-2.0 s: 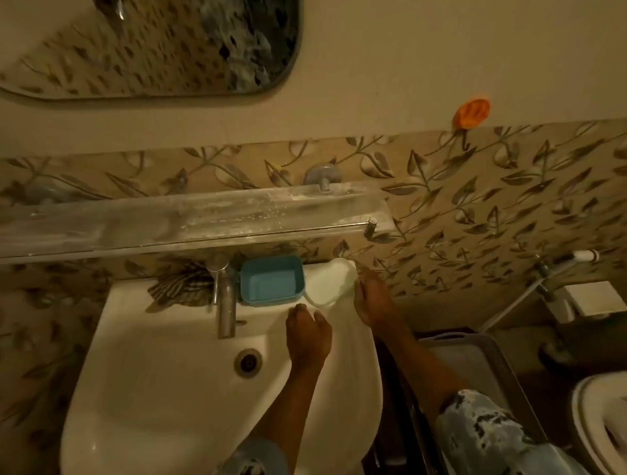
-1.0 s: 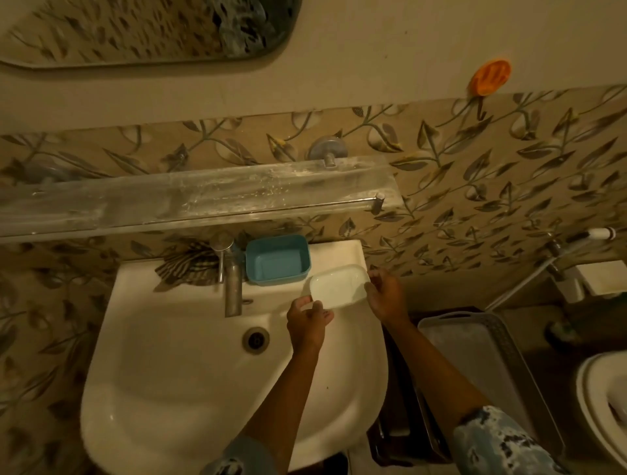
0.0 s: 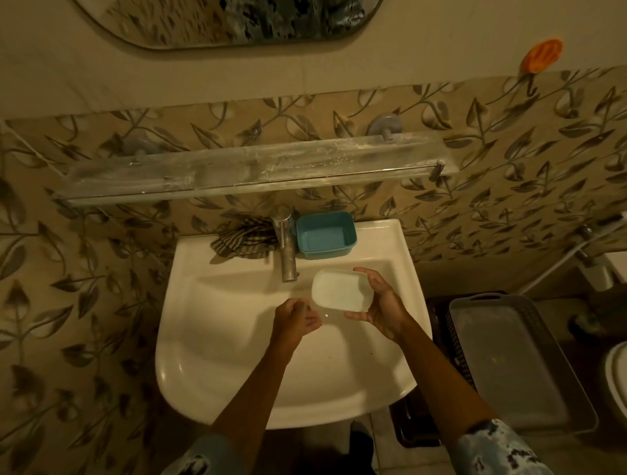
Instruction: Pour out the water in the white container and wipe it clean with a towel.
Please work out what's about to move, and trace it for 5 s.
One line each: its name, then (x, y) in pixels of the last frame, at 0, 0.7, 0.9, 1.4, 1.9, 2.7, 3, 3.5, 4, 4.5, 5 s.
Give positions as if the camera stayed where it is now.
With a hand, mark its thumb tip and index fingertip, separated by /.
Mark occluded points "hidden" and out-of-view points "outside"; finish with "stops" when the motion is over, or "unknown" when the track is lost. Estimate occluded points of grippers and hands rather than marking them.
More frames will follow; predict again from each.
white plastic container: (342, 291) (356, 267) (358, 257) (354, 243) (342, 249) (346, 290) (344, 294) (353, 295) (372, 291) (375, 285) (376, 314)
striped towel: (245, 239) (245, 239) (245, 239) (245, 239) (245, 239) (245, 239) (245, 239) (245, 239) (247, 240) (268, 296) (354, 282)
left hand: (303, 304)/(311, 306) (269, 326)/(279, 329) (277, 323)/(288, 329) (280, 324)/(292, 332) (277, 327)/(289, 335) (276, 330)/(287, 337) (273, 330)/(284, 336) (255, 274)/(252, 262) (265, 237)/(256, 228) (259, 272)/(239, 268) (357, 302)/(352, 281)
right hand: (367, 275)/(352, 274) (374, 253)/(366, 246) (381, 245)/(368, 237) (375, 239)/(361, 223) (357, 255)/(348, 237) (341, 306)/(339, 290) (340, 305)/(338, 290) (373, 287)/(370, 276) (396, 286)/(375, 283) (397, 281)/(366, 276) (386, 299)/(357, 294)

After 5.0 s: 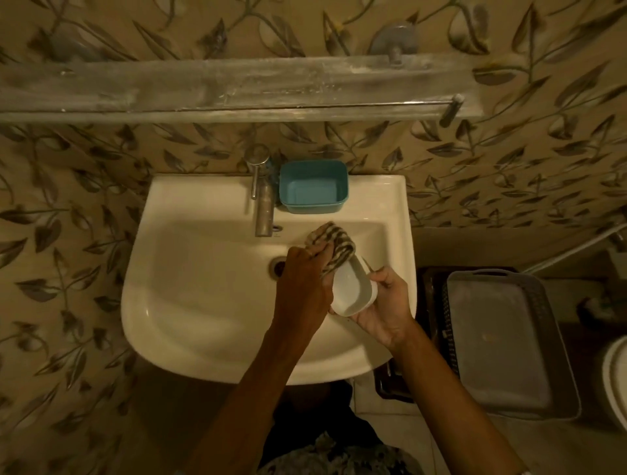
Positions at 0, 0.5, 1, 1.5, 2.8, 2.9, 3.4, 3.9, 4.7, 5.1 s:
white plastic container: (351, 284) (349, 301) (337, 290) (344, 278) (342, 285) (343, 284) (352, 282) (337, 274) (340, 286) (337, 303)
striped towel: (331, 245) (338, 276) (338, 299) (348, 314) (347, 304) (351, 308) (359, 321) (336, 333) (327, 322) (317, 306)
left hand: (331, 268)/(329, 244) (326, 314)/(346, 283) (327, 322)/(349, 307) (339, 282)/(351, 281) (339, 326)/(347, 302) (340, 330)/(357, 308) (350, 330)/(368, 316) (345, 300)/(356, 286) (333, 283)/(339, 283) (314, 269)/(331, 280)
right hand: (363, 270)/(334, 259) (354, 272)/(326, 279) (345, 277)/(328, 266) (351, 272)/(340, 247) (354, 270)/(338, 255) (354, 269)/(339, 254) (360, 269)/(350, 248) (342, 265)/(334, 238) (342, 287)/(333, 262) (338, 305)/(335, 266)

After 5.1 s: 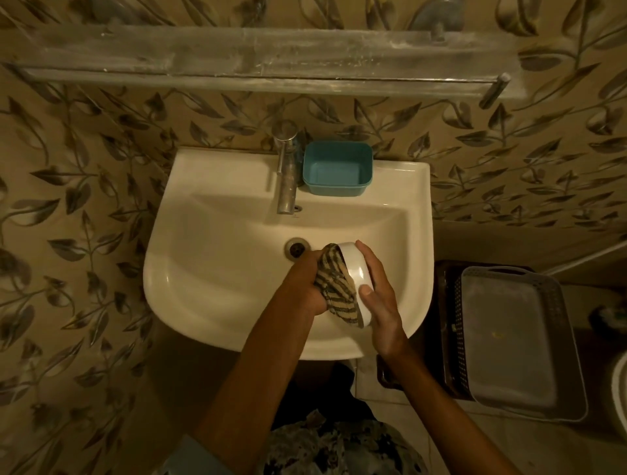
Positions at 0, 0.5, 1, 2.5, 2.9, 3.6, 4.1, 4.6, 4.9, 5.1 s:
white plastic container: (357, 282) (364, 273) (373, 274) (376, 285) (381, 284) (376, 268) (371, 288) (371, 283) (373, 274) (366, 276)
striped towel: (337, 284) (345, 274) (357, 241) (350, 267) (366, 293) (321, 280) (355, 251) (351, 268) (350, 276) (350, 291)
left hand: (336, 248)/(351, 261) (351, 242)/(350, 239) (347, 242)/(353, 228) (370, 289)/(376, 276) (364, 289)/(376, 255) (311, 264)/(322, 249) (359, 264)/(365, 232) (356, 287)/(362, 254) (354, 287)/(359, 256) (353, 298)/(354, 266)
right hand: (359, 284)/(357, 247) (363, 268)/(362, 233) (383, 253)/(368, 231) (379, 268)/(356, 254) (388, 266)/(364, 251) (370, 247)/(368, 241) (371, 258)/(364, 249) (373, 258)/(369, 248) (376, 246)/(382, 239) (370, 255)/(374, 245)

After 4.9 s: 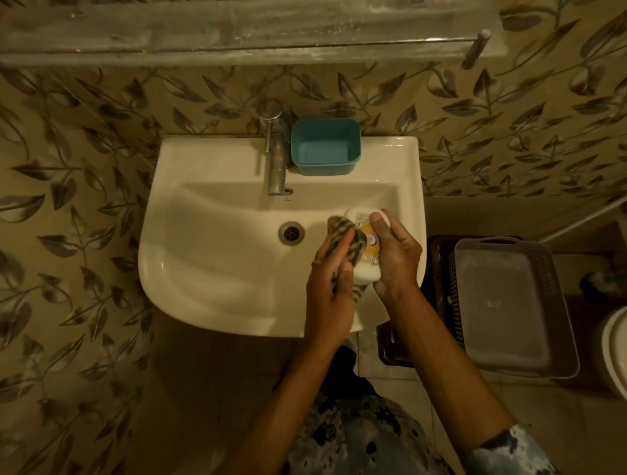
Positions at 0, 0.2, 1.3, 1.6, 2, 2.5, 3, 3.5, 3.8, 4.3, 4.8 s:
white plastic container: (366, 248) (360, 250) (348, 251) (346, 271) (338, 240) (350, 267) (351, 270) (364, 265) (367, 270) (356, 241) (356, 252)
striped towel: (344, 249) (345, 264) (313, 269) (310, 276) (322, 280) (323, 234) (323, 236) (332, 248) (339, 243) (348, 267) (339, 261)
left hand: (348, 259)/(351, 229) (348, 270)/(347, 239) (314, 239)/(321, 221) (313, 254)/(320, 234) (316, 251)/(307, 234) (331, 231)/(333, 205) (330, 235)/(332, 213) (348, 272)/(350, 235) (355, 264)/(360, 230) (364, 287)/(363, 251) (346, 266)/(340, 236)
right hand: (368, 220)/(374, 213) (363, 229)/(366, 220) (354, 226)/(351, 223) (340, 248)/(336, 245) (358, 211)/(357, 213) (351, 230)/(341, 221) (361, 238)/(346, 225) (362, 233)/(348, 219) (357, 230)/(339, 221) (357, 227)/(354, 209) (355, 224)/(354, 208)

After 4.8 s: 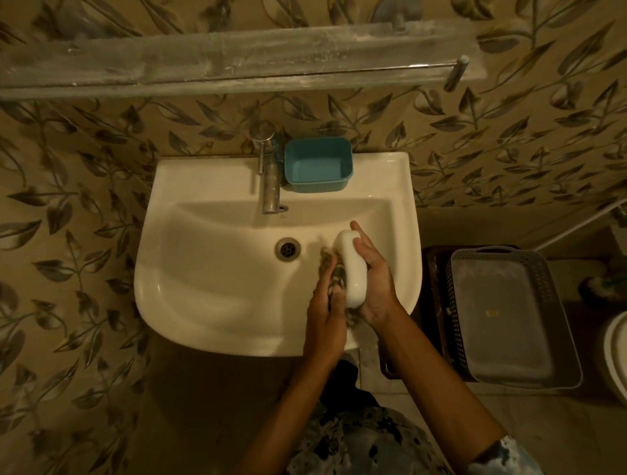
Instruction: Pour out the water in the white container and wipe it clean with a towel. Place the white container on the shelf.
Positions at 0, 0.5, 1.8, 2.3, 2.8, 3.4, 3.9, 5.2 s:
white plastic container: (352, 268) (337, 280) (299, 251) (229, 215) (179, 129) (142, 9) (162, 45) (163, 51)
striped towel: (335, 278) (314, 238) (230, 172) stops
left hand: (341, 284)/(335, 253) (318, 252)/(327, 218) (253, 197)/(251, 179) (228, 246)/(226, 198) (136, 157)/(123, 103) (108, 41)/outside (135, 79)/(106, 17) (234, 206)/(234, 190)
right hand: (350, 241)/(348, 225) (327, 242)/(310, 239) (284, 237)/(309, 208) (209, 252)/(225, 150) (219, 166)/(240, 103) (175, 45)/outside (188, 75)/(208, 27) (329, 193)/(331, 162)

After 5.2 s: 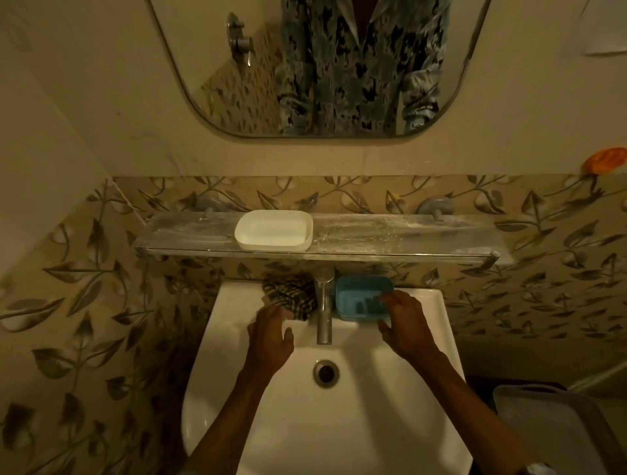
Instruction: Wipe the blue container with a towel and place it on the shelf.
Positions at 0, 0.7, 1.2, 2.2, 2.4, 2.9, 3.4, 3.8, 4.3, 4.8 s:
striped towel: (290, 296) (298, 299) (290, 322) (381, 392) (366, 391) (379, 406) (383, 446) (322, 414) (338, 367) (374, 367)
blue plastic container: (362, 298) (364, 300) (381, 324) (367, 342) (375, 360) (381, 362) (372, 371) (382, 378) (384, 378) (399, 367)
left hand: (290, 334)/(292, 319) (304, 327)/(297, 289) (290, 317)/(280, 313) (378, 390)/(373, 343) (351, 346)/(353, 311) (371, 389)/(371, 349) (378, 446)/(383, 407) (295, 402)/(313, 390) (336, 363)/(329, 330) (371, 385)/(378, 336)
right hand: (377, 327)/(377, 299) (379, 317)/(373, 310) (393, 320)/(392, 323) (380, 378)/(364, 350) (373, 382)/(360, 363) (382, 397)/(363, 372) (388, 409)/(368, 375) (413, 393)/(392, 378) (421, 340)/(396, 359) (424, 343)/(410, 366)

